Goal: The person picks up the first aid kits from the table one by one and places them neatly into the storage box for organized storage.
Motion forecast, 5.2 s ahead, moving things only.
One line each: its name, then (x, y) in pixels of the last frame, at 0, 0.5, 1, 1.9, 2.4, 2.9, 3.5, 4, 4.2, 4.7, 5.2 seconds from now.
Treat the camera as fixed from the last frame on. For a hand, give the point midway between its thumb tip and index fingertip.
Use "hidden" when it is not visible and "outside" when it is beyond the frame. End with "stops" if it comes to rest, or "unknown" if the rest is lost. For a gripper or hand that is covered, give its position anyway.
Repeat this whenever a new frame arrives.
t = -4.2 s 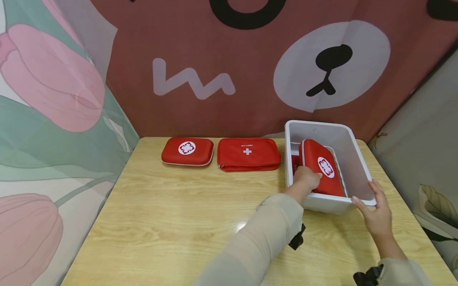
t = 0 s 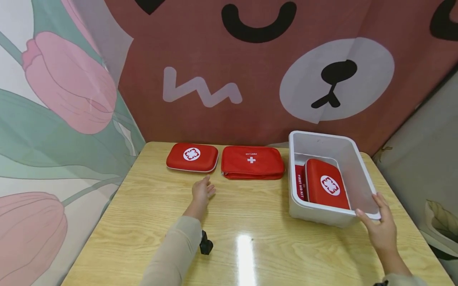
red hard-shell first aid case: (192, 157) (192, 157) (192, 157) (192, 157) (193, 157) (194, 156) (195, 157) (195, 161) (195, 162) (193, 161) (204, 164)
left hand: (209, 178) (202, 178) (200, 175) (202, 168) (203, 167) (204, 167) (201, 169) (199, 172) (198, 172) (196, 173) (202, 175)

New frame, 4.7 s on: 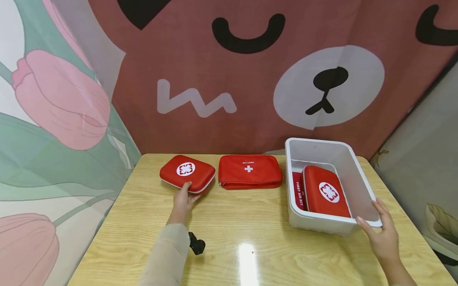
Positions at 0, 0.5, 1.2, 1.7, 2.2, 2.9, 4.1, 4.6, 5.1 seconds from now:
red hard-shell first aid case: (188, 172) (199, 175) (208, 173) (216, 173) (223, 171) (237, 173) (251, 171) (256, 170) (262, 169)
left hand: (192, 183) (199, 186) (207, 186) (213, 186) (219, 185) (231, 186) (243, 185) (247, 184) (253, 183)

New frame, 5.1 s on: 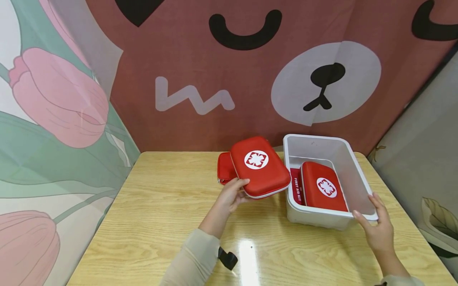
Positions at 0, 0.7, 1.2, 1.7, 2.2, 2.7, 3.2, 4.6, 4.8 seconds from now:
red hard-shell first aid case: (260, 165) (266, 164) (273, 164) (281, 166) (289, 167) (296, 168) (302, 167) (323, 172) (324, 174)
left hand: (251, 179) (256, 177) (262, 177) (269, 179) (278, 180) (285, 180) (290, 179) (313, 181) (314, 182)

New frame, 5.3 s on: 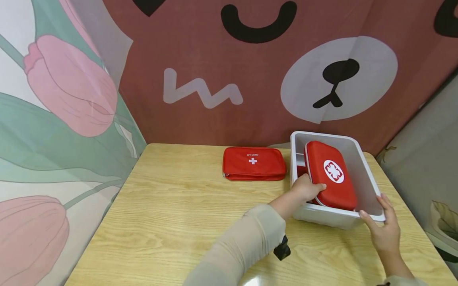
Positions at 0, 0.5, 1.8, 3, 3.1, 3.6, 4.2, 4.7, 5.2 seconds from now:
left hand: (323, 185) (324, 188) (326, 182) (287, 179) (280, 181) (256, 184) (244, 181) (240, 176) (236, 174)

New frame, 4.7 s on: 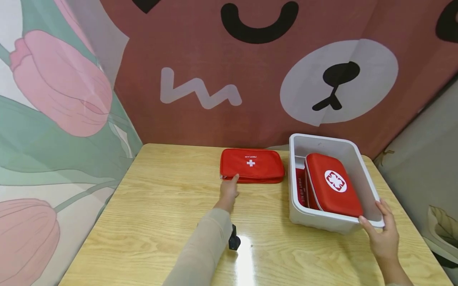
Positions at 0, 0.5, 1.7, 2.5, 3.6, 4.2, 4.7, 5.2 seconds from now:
red soft first aid pouch with white cross: (252, 165) (252, 165) (252, 166) (250, 168) (248, 167) (245, 165) (246, 160) (243, 155)
left hand: (238, 177) (234, 176) (230, 178) (227, 177) (223, 170) (219, 165) (218, 161) (216, 159)

